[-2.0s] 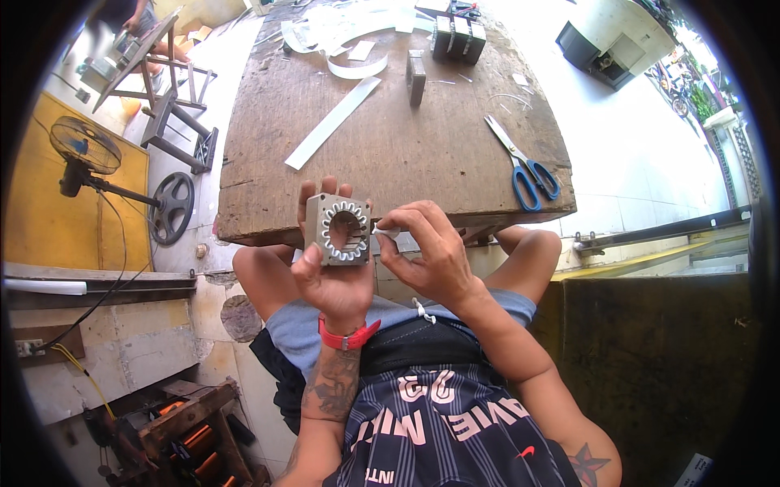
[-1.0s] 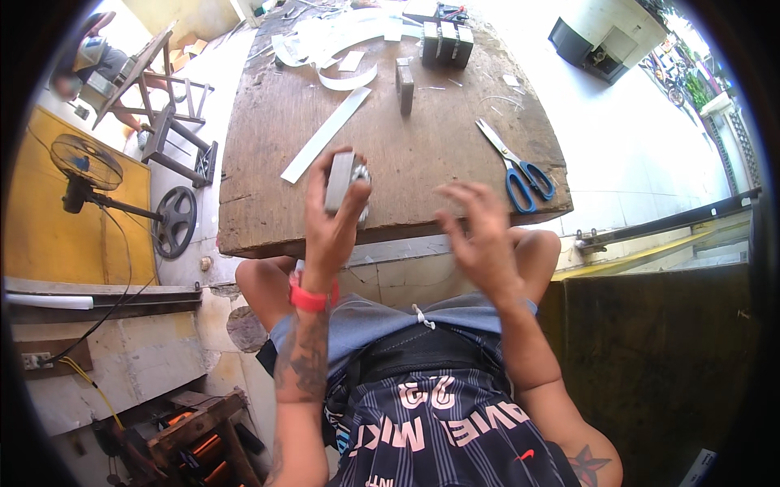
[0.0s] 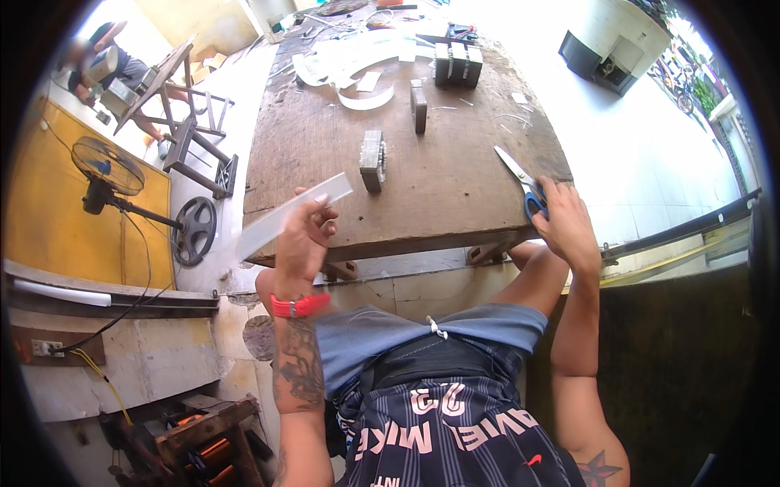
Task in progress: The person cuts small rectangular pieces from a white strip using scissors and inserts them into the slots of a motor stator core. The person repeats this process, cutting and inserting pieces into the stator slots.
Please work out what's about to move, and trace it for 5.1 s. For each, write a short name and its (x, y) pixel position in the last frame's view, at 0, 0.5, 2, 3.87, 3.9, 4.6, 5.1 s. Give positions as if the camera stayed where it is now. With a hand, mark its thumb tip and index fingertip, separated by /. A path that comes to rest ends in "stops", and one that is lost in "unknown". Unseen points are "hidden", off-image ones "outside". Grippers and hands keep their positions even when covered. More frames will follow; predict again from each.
stator core with white slot liners: (373, 161) (373, 161) (373, 161) (384, 246) (382, 246) (374, 240) (426, 203)
blue-handled scissors: (526, 186) (422, 265) (408, 254) (519, 174) stops
short white strip: (296, 213) (313, 220) (322, 233) (336, 186) stops
small white rectangular piece: hidden hidden (410, 190) (411, 250) (409, 250) hidden hidden
left hand: (313, 195)/(310, 186) (347, 202)/(341, 186) (369, 218)/(363, 203) (374, 283)/(354, 202) (374, 283)/(353, 203) (363, 272)/(344, 199) (390, 207)/(395, 181)
right hand: (539, 212)/(541, 176) (404, 283)/(414, 262) (390, 274)/(399, 261) (417, 259)/(417, 240) (418, 260)/(415, 242) (398, 269)/(407, 230) (429, 236)/(435, 172)

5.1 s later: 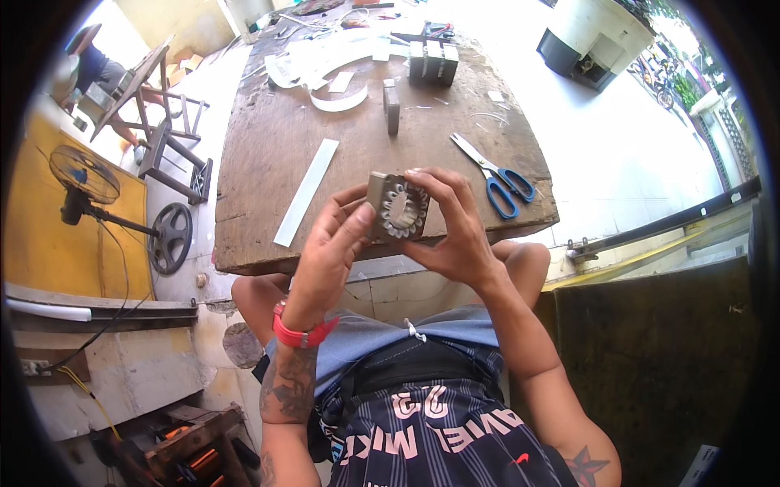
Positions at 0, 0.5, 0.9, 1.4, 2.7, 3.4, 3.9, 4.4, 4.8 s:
stator core with white slot liners: (399, 207) (367, 56) (394, 63) (401, 60) stops
long white strip: hidden hidden hidden hidden hidden (313, 174) (357, 164) (357, 202) (373, 199)
left hand: (362, 213)/(367, 185) (348, 59)/(342, 48) (388, 54)/(384, 48) (334, 70)/(320, 72) (297, 84)/(289, 78) (326, 198)/(334, 189) (255, 158)/(260, 150) (226, 222)/(209, 204) (257, 241)/(245, 223)
right hand: (403, 240)/(408, 176) (437, 185)/(457, 145) (437, 185)/(453, 156) (439, 184)/(455, 156) (444, 180)/(454, 161) (364, 246)/(371, 231) (489, 180)/(496, 175) (494, 178)/(506, 169) (458, 219)/(464, 195)

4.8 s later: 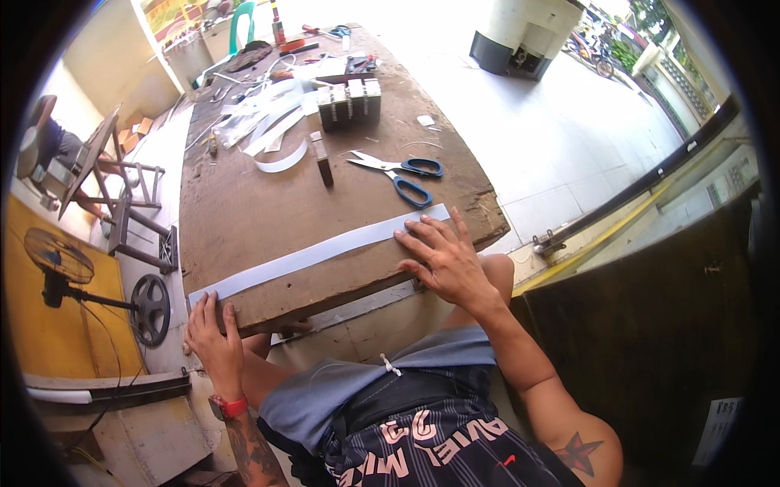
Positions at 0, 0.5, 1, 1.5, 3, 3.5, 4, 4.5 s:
long white strip: (323, 252) (366, 240) (375, 255) (367, 258) (358, 267) (361, 266) (363, 266) (371, 263)
left hand: (227, 309)/(213, 294) (285, 310)/(271, 285) (286, 324)/(284, 308) (266, 322)/(271, 305) (280, 337)/(268, 312) (275, 334)/(271, 305) (292, 329)/(275, 301) (299, 328)/(288, 297)
right hand: (407, 254)/(408, 228) (401, 245)/(401, 229) (315, 309)/(306, 302) (311, 302)/(289, 295) (294, 304)/(276, 295) (315, 303)/(288, 298) (312, 302)/(287, 296) (326, 296)/(304, 289)

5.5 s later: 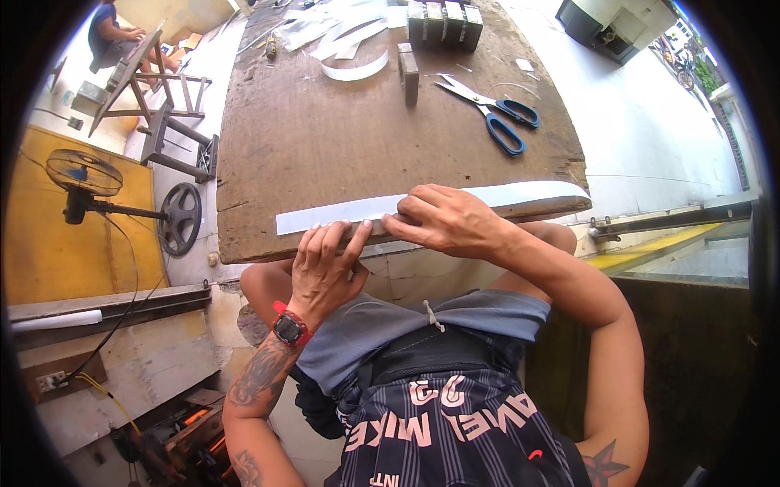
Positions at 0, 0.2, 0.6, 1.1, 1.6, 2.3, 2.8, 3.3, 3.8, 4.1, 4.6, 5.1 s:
long white strip: (433, 201) (433, 200) (432, 199) (429, 200) (360, 211) (371, 209) (379, 207) (382, 206) (387, 204) (388, 205) (323, 216) (326, 215)
left hand: (351, 262)/(365, 225) (363, 261)/(372, 217) (370, 254)/(381, 213) (381, 248)/(396, 212) (310, 265)/(325, 232) (342, 258)/(345, 222) (352, 257)/(367, 221) (364, 254)/(379, 217) (384, 254)/(404, 213) (393, 249)/(413, 210) (321, 261)/(335, 226) (342, 256)/(351, 220)
right hand: (411, 230)/(388, 219) (410, 229)/(386, 217) (423, 226)/(402, 213) (440, 223)/(417, 213) (373, 234)/(346, 223) (391, 230)/(372, 220) (411, 227)/(388, 216) (426, 223)/(404, 214) (441, 220)/(422, 210) (456, 217)/(433, 208) (384, 230)/(359, 219) (403, 225)/(387, 214)

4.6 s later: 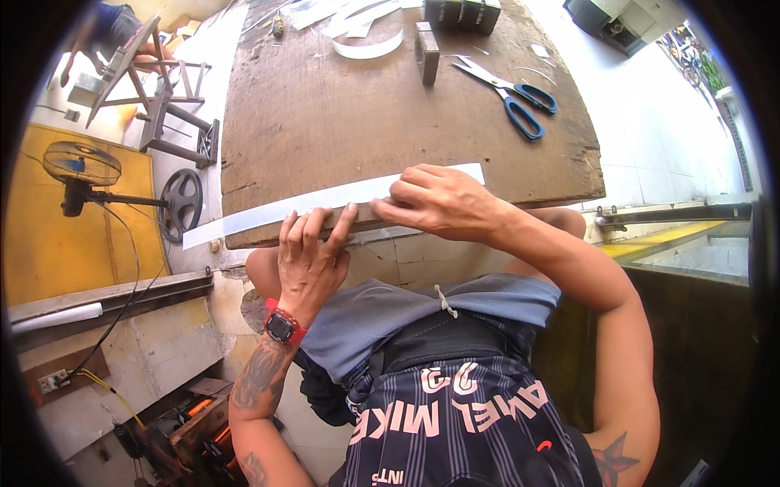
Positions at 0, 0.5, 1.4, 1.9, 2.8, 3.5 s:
long white strip: (335, 197) (338, 196) (344, 195) (356, 192) (361, 192) (350, 181)
left hand: (331, 245)/(347, 208) (353, 239)/(365, 201) (388, 234)/(409, 192) (401, 228)/(428, 190) (405, 227)/(441, 184) (335, 236)/(328, 191)
right hand: (399, 212)/(374, 201) (419, 208)/(404, 196) (445, 203)/(422, 192) (463, 200)/(447, 188) (479, 195)/(463, 181) (494, 174)/(479, 156)

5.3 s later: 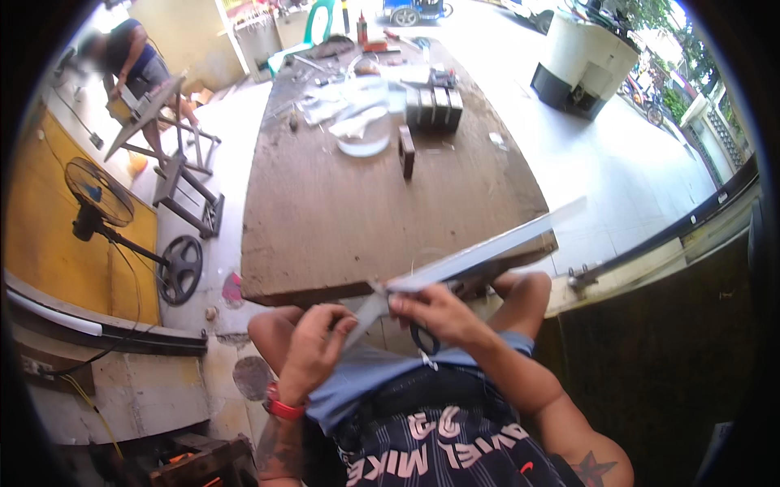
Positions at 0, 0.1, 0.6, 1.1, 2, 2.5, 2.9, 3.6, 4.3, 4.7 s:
blue-handled scissors: (413, 321) (422, 308) (506, 266) (517, 241) (488, 244) (451, 277) (414, 326) (535, 149) (373, 265) (439, 177)
long white strip: (445, 268) (429, 262) (356, 280) (530, 170) (501, 175) (429, 200) (419, 186) (306, 257) (356, 164) (358, 174)
bare thin stator core: (406, 152) (406, 152) (406, 152) (406, 152) (326, 166) (322, 158) stops
left hand: (348, 322)/(345, 318) (328, 328)/(325, 325) (256, 325)/(252, 319) (274, 149)/(236, 118) (358, 189)/(328, 141) (378, 301)/(382, 307) (381, 306)/(382, 311) (234, 404)/(241, 410) (274, 277)/(233, 221) (355, 274)/(349, 257)
right hand: (391, 301)/(376, 291) (402, 281)/(390, 276) (484, 235)/(464, 212) (524, 193)/(494, 185) (499, 195)/(463, 187) (436, 242)/(433, 213) (396, 303)/(380, 298) (514, 111)/(506, 103) (335, 260)/(323, 252) (421, 148)/(414, 125)

